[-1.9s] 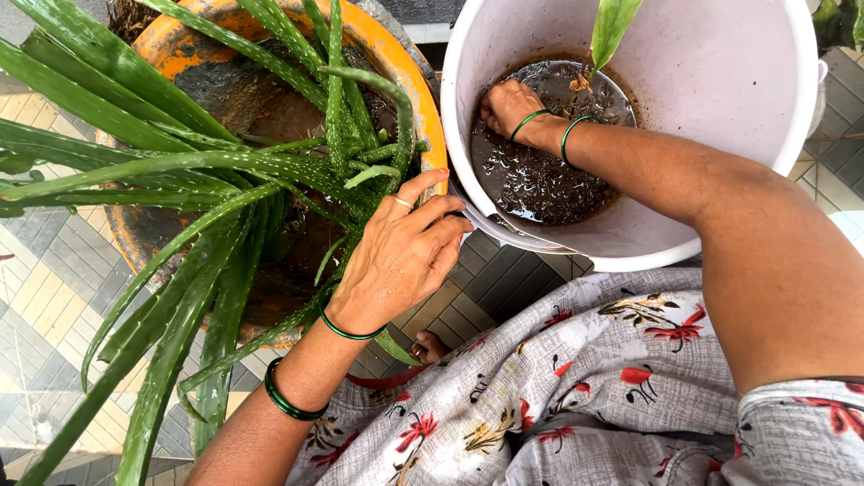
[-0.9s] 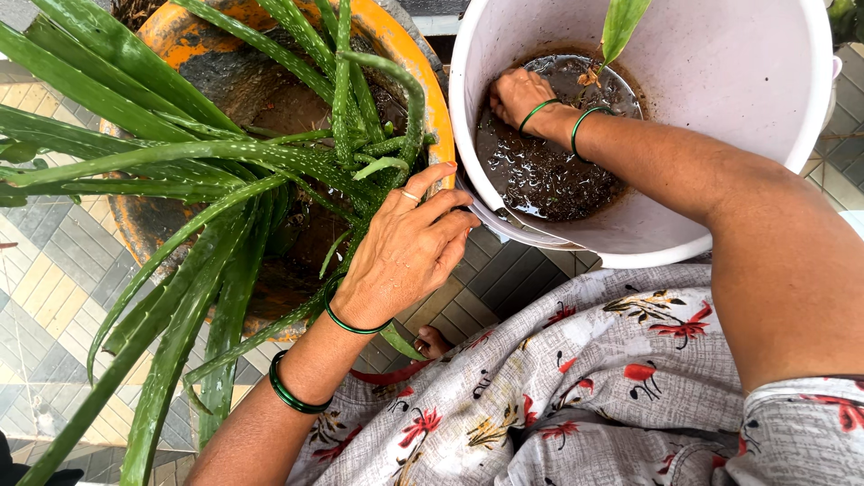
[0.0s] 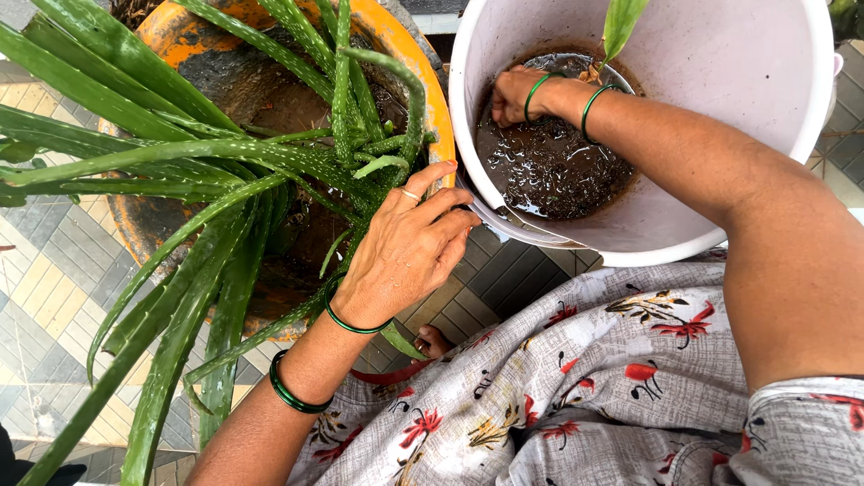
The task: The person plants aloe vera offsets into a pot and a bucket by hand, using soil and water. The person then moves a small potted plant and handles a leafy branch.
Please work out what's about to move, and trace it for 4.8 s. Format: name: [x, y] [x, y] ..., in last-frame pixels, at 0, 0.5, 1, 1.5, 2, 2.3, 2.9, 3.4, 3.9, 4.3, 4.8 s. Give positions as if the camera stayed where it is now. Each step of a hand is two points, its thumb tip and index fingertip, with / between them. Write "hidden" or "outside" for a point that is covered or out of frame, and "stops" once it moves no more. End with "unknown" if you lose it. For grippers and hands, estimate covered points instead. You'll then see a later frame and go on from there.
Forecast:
right hand: [504, 127]/[501, 120] [496, 120]/[494, 114] [504, 108]/[505, 102] [483, 129]/[485, 119] [488, 120]/[486, 118] [496, 108]/[495, 105] [497, 119]/[496, 109] [495, 114]/[499, 107] [512, 129]/[514, 119] [529, 161]/[527, 153] [542, 192]/[543, 186]

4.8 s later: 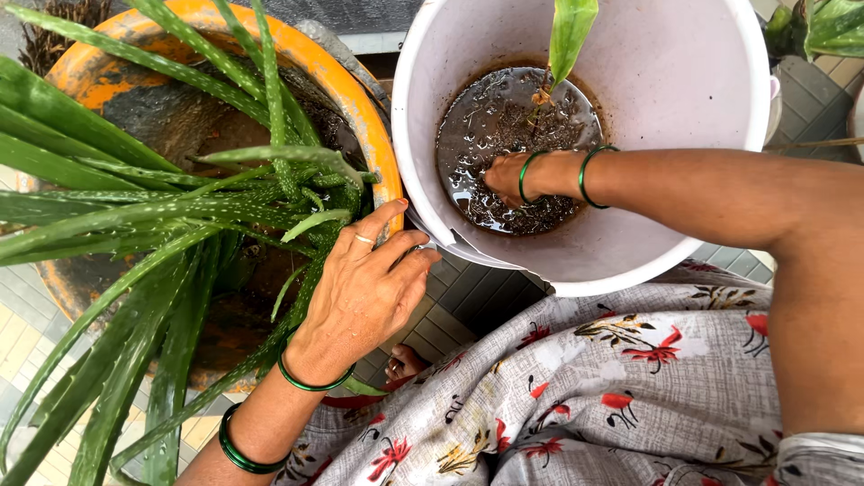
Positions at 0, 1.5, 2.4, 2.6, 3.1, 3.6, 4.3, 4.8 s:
right hand: [512, 201]/[513, 195] [492, 98]/[490, 83] [513, 116]/[491, 94] [514, 122]/[492, 97] [467, 114]/[469, 106] [490, 99]/[484, 90] [481, 98]/[478, 97] [480, 93]/[479, 93]

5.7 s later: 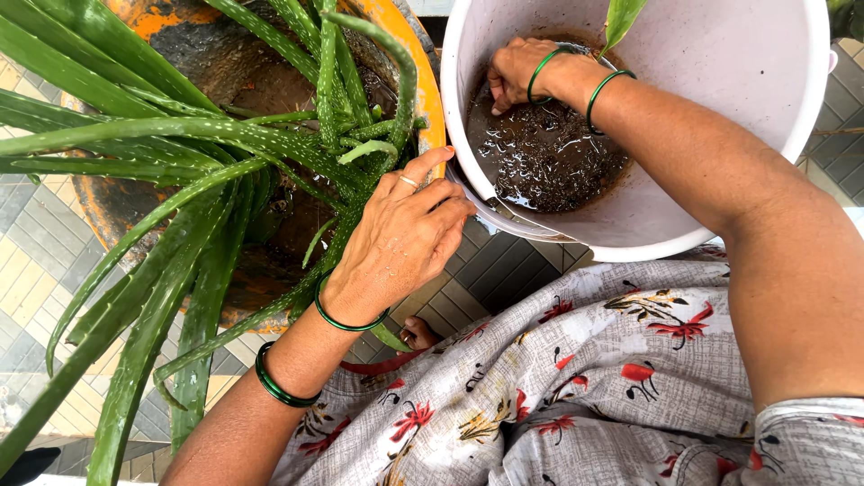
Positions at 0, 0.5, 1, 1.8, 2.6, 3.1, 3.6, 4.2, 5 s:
right hand: [501, 115]/[506, 100] [512, 127]/[505, 119] [507, 126]/[504, 108] [536, 85]/[524, 72] [521, 99]/[519, 70] [547, 90]/[529, 67] [555, 94]/[530, 68] [515, 109]/[520, 72] [511, 114]/[511, 90]

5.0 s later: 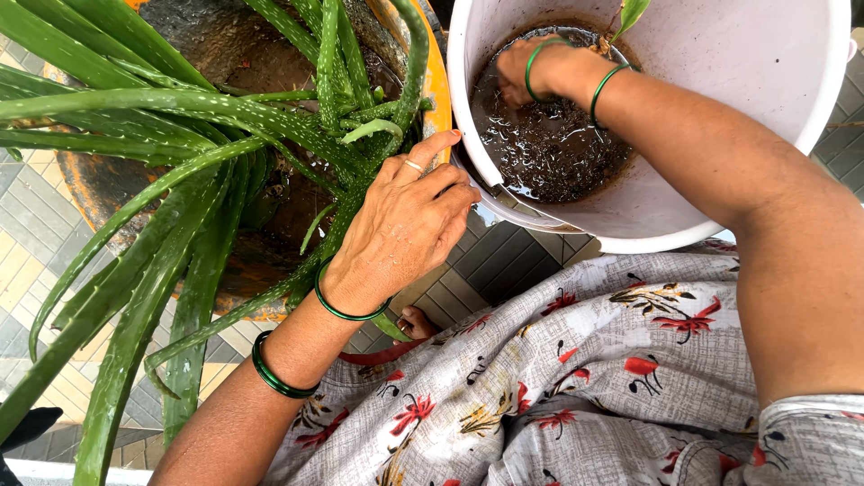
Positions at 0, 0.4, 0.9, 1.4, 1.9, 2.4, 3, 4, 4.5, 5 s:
right hand: [514, 105]/[515, 81] [528, 52]/[531, 23] [542, 35]/[539, 25] [563, 20]/[567, 22] [547, 36]/[554, 29] [518, 63]/[529, 60] [643, 89]/[625, 74] [622, 86]/[618, 77] [609, 136]/[601, 135] [609, 146]/[595, 143]

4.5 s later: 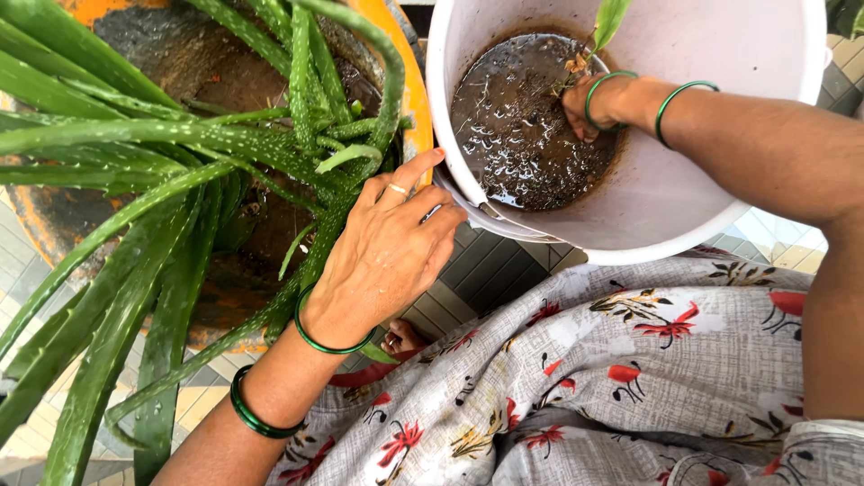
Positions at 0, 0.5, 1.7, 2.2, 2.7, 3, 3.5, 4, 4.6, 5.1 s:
right hand: [594, 136]/[586, 134] [594, 146]/[580, 143] [596, 144]/[588, 146] [590, 148]/[577, 143] [572, 161]/[570, 155] [597, 156]/[588, 150] [595, 157]/[574, 147] [556, 173]/[551, 166] [579, 161]/[576, 163] [546, 172]/[549, 166]

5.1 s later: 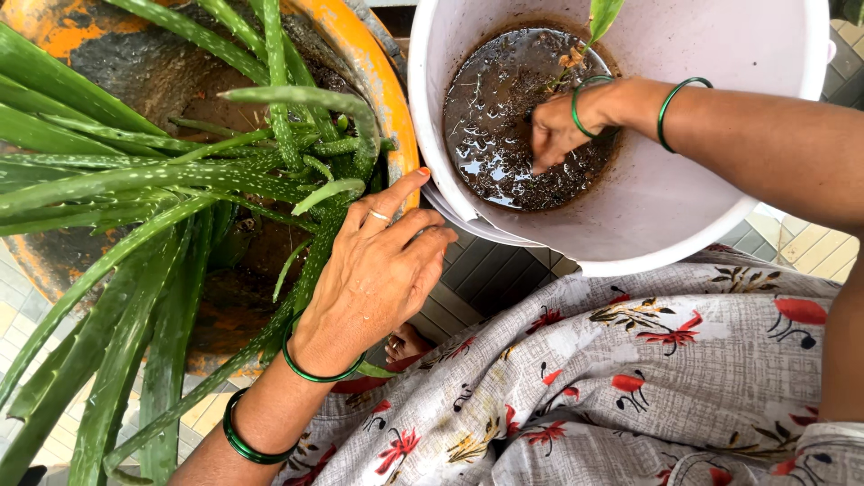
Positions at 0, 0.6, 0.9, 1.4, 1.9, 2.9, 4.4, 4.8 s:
right hand: [545, 171]/[548, 164] [599, 157]/[588, 147] [621, 80]/[616, 61] [590, 40]/[588, 35] [586, 38]/[564, 33] [526, 37]/[520, 36] [513, 56]/[504, 45] [525, 47]/[516, 38]

